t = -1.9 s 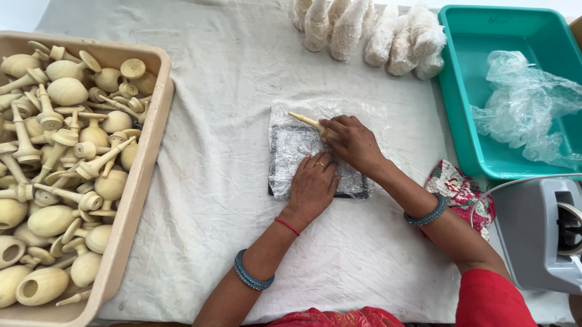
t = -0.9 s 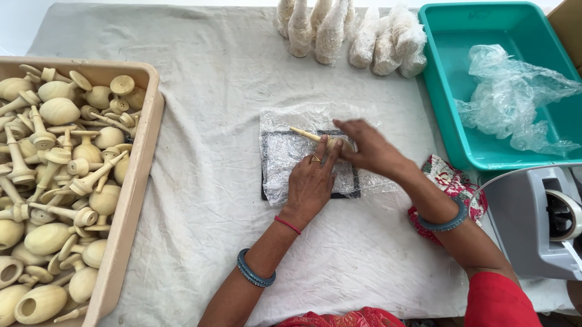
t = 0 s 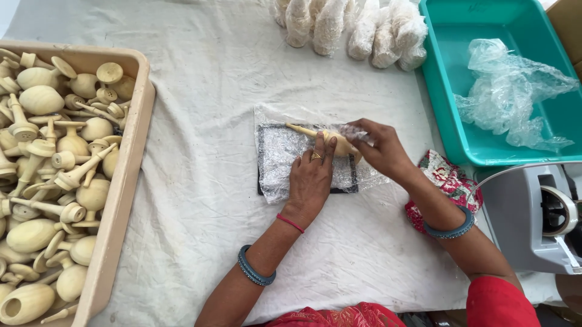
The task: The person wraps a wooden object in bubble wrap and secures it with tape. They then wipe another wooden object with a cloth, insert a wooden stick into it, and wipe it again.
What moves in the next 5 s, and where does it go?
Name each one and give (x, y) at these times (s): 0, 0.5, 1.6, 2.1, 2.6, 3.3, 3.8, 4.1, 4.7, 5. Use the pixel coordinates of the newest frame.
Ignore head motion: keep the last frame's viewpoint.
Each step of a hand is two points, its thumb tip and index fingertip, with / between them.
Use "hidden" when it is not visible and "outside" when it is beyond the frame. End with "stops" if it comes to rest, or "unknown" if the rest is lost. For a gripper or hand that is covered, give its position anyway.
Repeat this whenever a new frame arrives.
left hand: (324, 166)/(332, 138) (323, 167)/(314, 149) (325, 167)/(343, 147) (327, 169)/(342, 145) (327, 171)/(339, 145) (271, 99)/(237, 93) (305, 148)/(307, 140) (324, 165)/(320, 145) (300, 140)/(285, 138) (302, 139)/(295, 126)
right hand: (351, 139)/(348, 127) (339, 174)/(330, 160) (375, 154)/(368, 138) (386, 145)/(387, 138) (345, 143)/(344, 116) (323, 148)/(325, 129) (323, 149)/(325, 129) (324, 152)/(313, 133) (326, 152)/(316, 143) (329, 148)/(319, 136)

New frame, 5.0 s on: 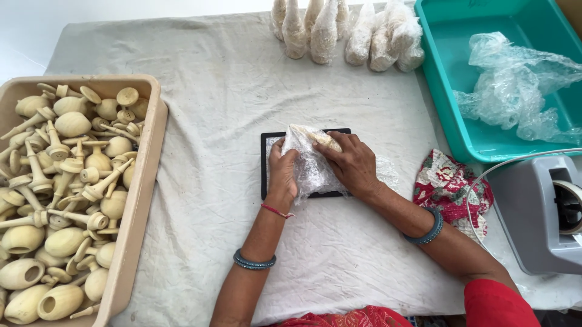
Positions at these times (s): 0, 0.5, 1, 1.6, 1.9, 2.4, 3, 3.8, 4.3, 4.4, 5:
turned wooden vase with long spire: (328, 142) (332, 147) (332, 139) (331, 139) (330, 136) (331, 134) (324, 133) (321, 136) (312, 136) (311, 136) (284, 136)
bubble wrap sheet: (314, 162) (321, 161) (322, 152) (322, 148) (322, 143) (326, 139) (324, 145) (321, 141) (312, 136) (311, 136) (291, 140)
left hand: (299, 148)/(292, 137) (312, 139)/(306, 133) (313, 139)/(293, 133) (310, 151)/(305, 138) (317, 155)/(315, 144) (335, 168)/(331, 158) (323, 130)/(325, 121) (316, 138)/(311, 136) (323, 137)/(297, 121) (323, 137)/(297, 121) (278, 126)/(262, 115)
right hand: (324, 156)/(314, 144) (326, 164)/(337, 118) (324, 155)/(316, 134) (325, 153)/(319, 140) (329, 150)/(323, 137) (334, 134)/(334, 134) (326, 146)/(328, 136) (325, 149)/(331, 132) (334, 166)/(331, 133) (335, 167)/(330, 132) (330, 160)/(326, 147)

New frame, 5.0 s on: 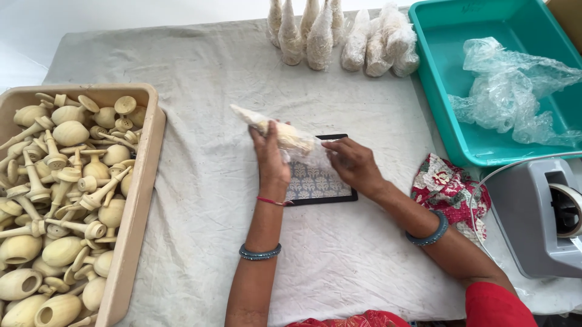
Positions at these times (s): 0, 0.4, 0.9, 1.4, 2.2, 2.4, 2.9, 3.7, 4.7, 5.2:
turned wooden vase with long spire: (282, 134) (293, 136) (294, 139) (293, 139) (329, 135) (326, 137) (326, 136) (331, 131) (313, 134) (313, 149)
bubble wrap sheet: (289, 139) (296, 140) (297, 142) (304, 146) (328, 142) (325, 140) (320, 135) (330, 131) (317, 132) (313, 154)
left hand: (276, 125)/(260, 115) (285, 126)/(261, 124) (298, 130)/(286, 126) (304, 133)/(285, 123) (324, 151)/(299, 121) (336, 156)/(301, 125) (294, 152)/(295, 144) (339, 165)/(342, 151) (324, 153)/(311, 126) (300, 160)/(322, 155)
right hand: (328, 158)/(324, 145) (305, 172)/(301, 148) (306, 168)/(308, 162) (327, 140)/(329, 140) (328, 134)/(326, 124) (331, 132)/(328, 122) (328, 118)/(333, 118) (348, 118)/(330, 106) (330, 131)/(333, 140) (318, 145)/(318, 144)

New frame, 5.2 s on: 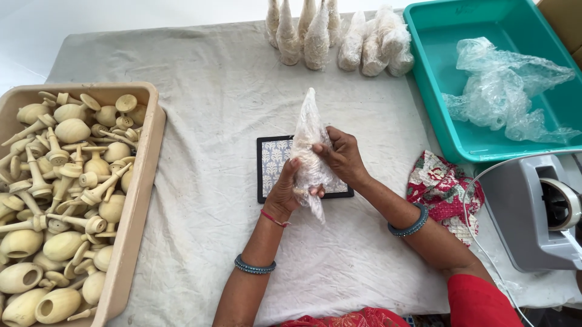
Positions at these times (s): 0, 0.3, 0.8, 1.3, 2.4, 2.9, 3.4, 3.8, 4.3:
turned wooden vase with long spire: (309, 148) (314, 140) (314, 149) (320, 148) (272, 143) (257, 146) (258, 148) (258, 150) (263, 148)
bubble wrap sheet: (309, 153) (317, 149) (314, 154) (320, 159) (278, 149) (275, 151) (276, 152) (268, 152) (269, 150)
left hand: (296, 159)/(318, 154) (306, 150)/(312, 147) (305, 159)/(321, 149) (314, 157)/(320, 151) (280, 141)/(280, 140) (268, 138)/(265, 136) (269, 140)/(262, 137) (268, 142)/(260, 140) (278, 142)/(256, 137)
right hand: (314, 144)/(314, 143) (318, 138)/(322, 149) (316, 141)/(326, 143) (311, 147)/(321, 145) (325, 161)/(316, 141) (333, 162)/(317, 147) (296, 175)/(308, 138) (300, 167)/(304, 154) (297, 177)/(301, 173)

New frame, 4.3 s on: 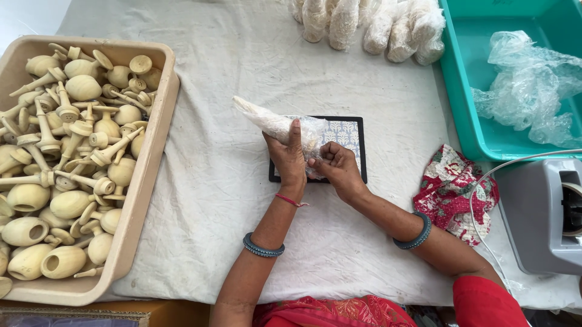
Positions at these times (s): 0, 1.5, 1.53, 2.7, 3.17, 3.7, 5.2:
turned wooden vase with long spire: (280, 127) (301, 125) (301, 125) (297, 126) (300, 123) (300, 124) (308, 124)
bubble wrap sheet: (286, 130) (303, 127) (303, 127) (303, 128) (304, 125) (304, 127) (308, 124)
left hand: (297, 122)/(274, 116) (315, 127)/(310, 120) (317, 129)/(311, 121) (305, 123)/(309, 117) (316, 130)/(306, 116) (318, 133)/(307, 118) (315, 146)/(312, 123)
right hand: (312, 160)/(317, 156) (323, 135)/(329, 132) (324, 135)/(330, 131) (311, 158)/(329, 121) (327, 144)/(327, 136) (335, 142)/(348, 115) (331, 145)/(325, 141)

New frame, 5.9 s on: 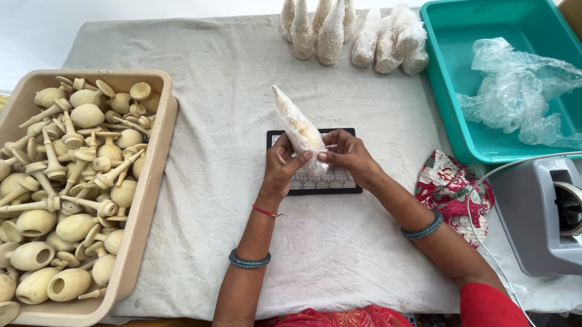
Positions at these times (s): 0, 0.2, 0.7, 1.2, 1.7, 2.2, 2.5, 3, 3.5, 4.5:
turned wooden vase with long spire: (303, 133) (304, 132) (296, 135) (291, 137) (299, 136) (312, 127) (316, 117) (313, 110) (296, 107) (304, 113)
bubble wrap sheet: (303, 133) (304, 132) (296, 135) (295, 139) (301, 137) (314, 130) (318, 119) (315, 113) (297, 109) (306, 115)
left hand: (310, 153)/(306, 132) (312, 156)/(306, 132) (306, 151)/(296, 132) (302, 147)/(287, 129) (314, 150)/(302, 132) (323, 145)/(315, 125) (326, 132)/(319, 114) (328, 128)/(317, 110) (305, 118)/(297, 103) (316, 123)/(307, 110)
right hand: (321, 155)/(322, 141) (322, 155)/(310, 150) (320, 154)/(321, 160) (313, 166)/(320, 143) (327, 153)/(329, 146) (392, 232)/(391, 214) outside outside outside (485, 251)/(493, 248)

